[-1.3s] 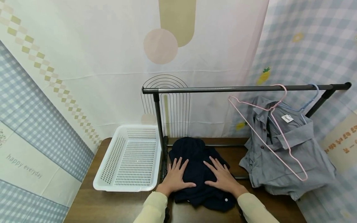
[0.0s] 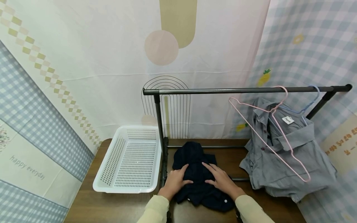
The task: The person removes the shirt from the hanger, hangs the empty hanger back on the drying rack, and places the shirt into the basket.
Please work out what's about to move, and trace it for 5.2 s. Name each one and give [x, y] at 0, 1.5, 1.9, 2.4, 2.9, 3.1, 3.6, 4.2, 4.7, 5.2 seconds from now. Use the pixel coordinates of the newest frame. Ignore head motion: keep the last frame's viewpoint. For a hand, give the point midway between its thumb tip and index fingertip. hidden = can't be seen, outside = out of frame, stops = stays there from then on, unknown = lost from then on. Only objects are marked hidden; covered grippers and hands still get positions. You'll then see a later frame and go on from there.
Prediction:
dark navy shirt: [198, 177] [198, 172] [199, 172] [198, 172] [198, 173] [198, 171] [199, 170] [198, 167] stops
left hand: [192, 173] [189, 160] [194, 167] [192, 183] [189, 180] [188, 175] [190, 166] [187, 157] [189, 153] [196, 161]
right hand: [205, 172] [204, 161] [210, 165] [209, 184] [212, 180] [212, 176] [214, 167] [210, 161] [209, 152] [208, 154]

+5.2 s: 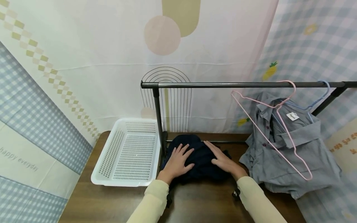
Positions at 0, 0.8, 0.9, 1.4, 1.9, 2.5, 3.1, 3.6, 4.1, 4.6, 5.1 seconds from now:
left hand: [196, 156] [195, 152] [197, 152] [196, 158] [195, 159] [195, 160] [194, 158] [194, 155] [199, 150] [196, 153] [194, 154]
right hand: [208, 149] [199, 155] [198, 155] [200, 157] [202, 159] [201, 158] [202, 157] [203, 154] [204, 152] [201, 156] [201, 152]

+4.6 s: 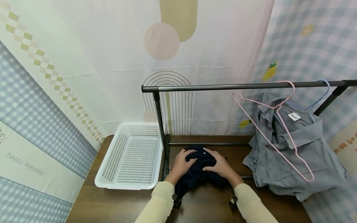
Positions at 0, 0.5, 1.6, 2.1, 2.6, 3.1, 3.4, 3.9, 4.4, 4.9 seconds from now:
dark navy shirt: [199, 166] [199, 165] [200, 165] [199, 165] [198, 166] [198, 168] [198, 168] [198, 167] [198, 163] [195, 158]
left hand: [198, 155] [196, 156] [197, 157] [196, 157] [198, 160] [197, 160] [197, 159] [197, 155] [198, 149] [196, 144]
right hand: [204, 158] [203, 154] [205, 151] [204, 156] [203, 158] [203, 159] [202, 159] [203, 155] [205, 149] [204, 144]

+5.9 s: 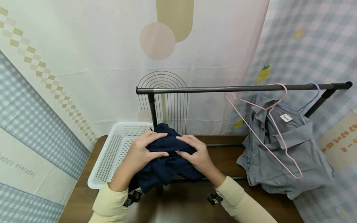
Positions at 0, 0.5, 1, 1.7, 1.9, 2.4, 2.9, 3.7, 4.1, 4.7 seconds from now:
dark navy shirt: [166, 157] [147, 161] [134, 158] [127, 148] [127, 149] [129, 152] [131, 156] [128, 156] [129, 156] [132, 156]
left hand: [169, 145] [150, 145] [138, 138] [132, 127] [131, 128] [132, 131] [132, 137] [136, 135] [136, 138] [141, 142]
right hand: [178, 145] [159, 147] [146, 143] [141, 136] [140, 141] [143, 151] [160, 155] [194, 149] [209, 146] [218, 144]

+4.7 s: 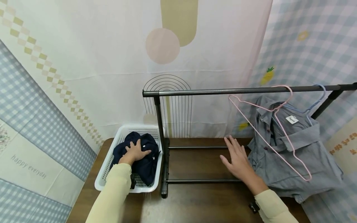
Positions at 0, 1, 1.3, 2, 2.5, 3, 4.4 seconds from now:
left hand: [146, 145] [148, 146] [141, 137] [148, 147] [147, 151] [146, 151] [149, 154]
right hand: [223, 146] [224, 152] [225, 154] [227, 155] unknown

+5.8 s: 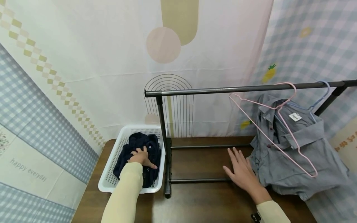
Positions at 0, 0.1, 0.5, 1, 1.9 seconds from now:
left hand: [152, 156] [152, 155] [150, 151] [151, 146] [163, 146]
right hand: [227, 157] [227, 157] [228, 153] [233, 149] [268, 143]

